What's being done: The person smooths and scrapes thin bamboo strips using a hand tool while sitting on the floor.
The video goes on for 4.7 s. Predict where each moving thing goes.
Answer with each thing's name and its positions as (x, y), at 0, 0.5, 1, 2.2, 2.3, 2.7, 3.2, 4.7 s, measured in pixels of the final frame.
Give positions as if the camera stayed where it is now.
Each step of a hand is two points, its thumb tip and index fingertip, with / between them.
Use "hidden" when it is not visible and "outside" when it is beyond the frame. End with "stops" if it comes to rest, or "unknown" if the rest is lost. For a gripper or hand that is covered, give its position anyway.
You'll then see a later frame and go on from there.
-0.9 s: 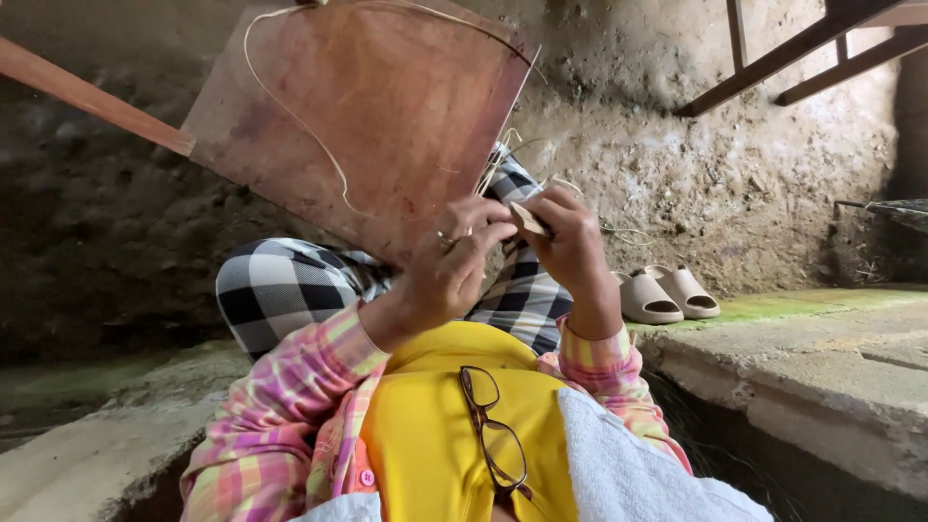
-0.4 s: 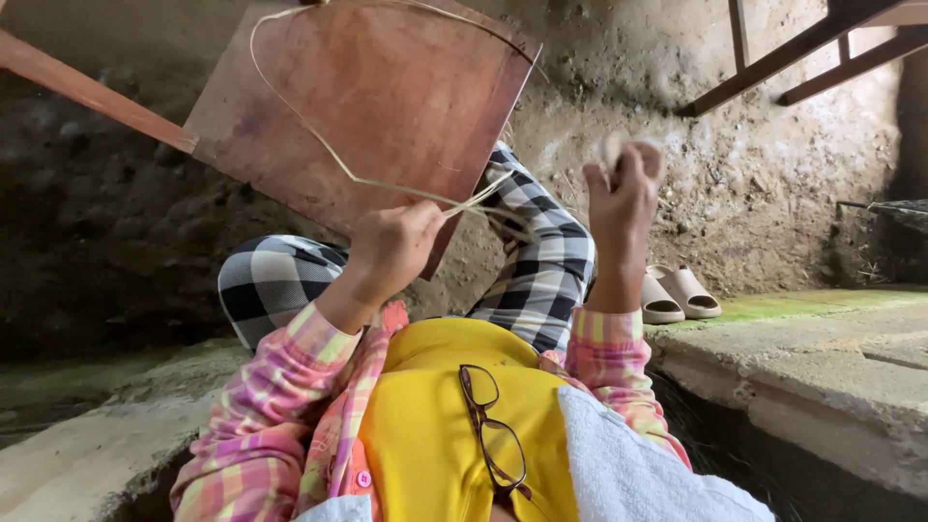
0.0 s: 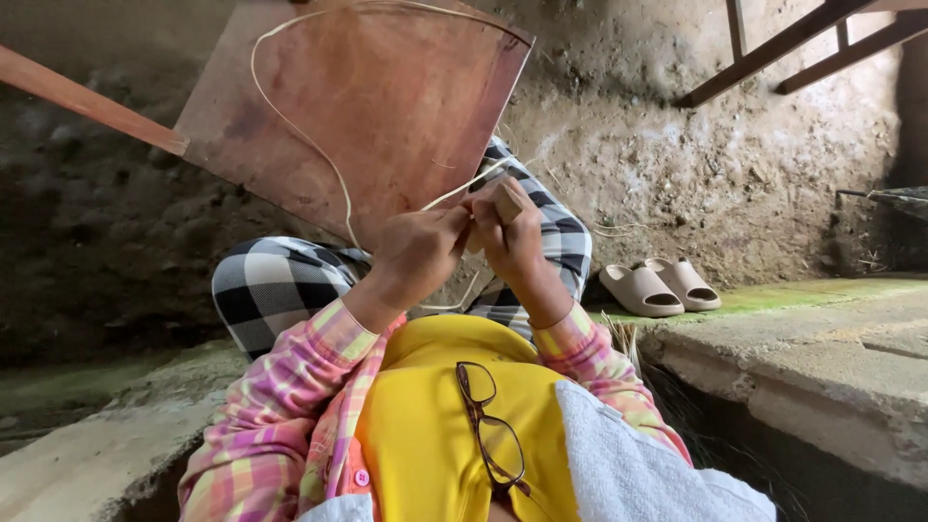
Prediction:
flat wooden-colored scraping tool: (497, 210) (565, 149) (586, 183) (550, 184) (512, 200) (510, 195) (566, 162) (630, 174)
bunch of thin bamboo strips: (442, 202) (432, 227) (409, 187) (423, 196) (425, 194) (436, 192) (371, 183) (390, 191)
left hand: (474, 226)/(464, 231) (454, 259)/(439, 273) (415, 200)/(427, 200) (413, 205)/(422, 209) (431, 209)/(437, 213) (459, 218)/(466, 213) (285, 154)/(297, 174) (372, 208)/(382, 207)
right hand: (480, 201)/(470, 210) (544, 140)/(545, 151) (597, 149)/(584, 160) (545, 164)/(522, 168) (510, 182)/(486, 188) (491, 185)/(472, 189) (560, 140)/(550, 155) (635, 152)/(630, 156)

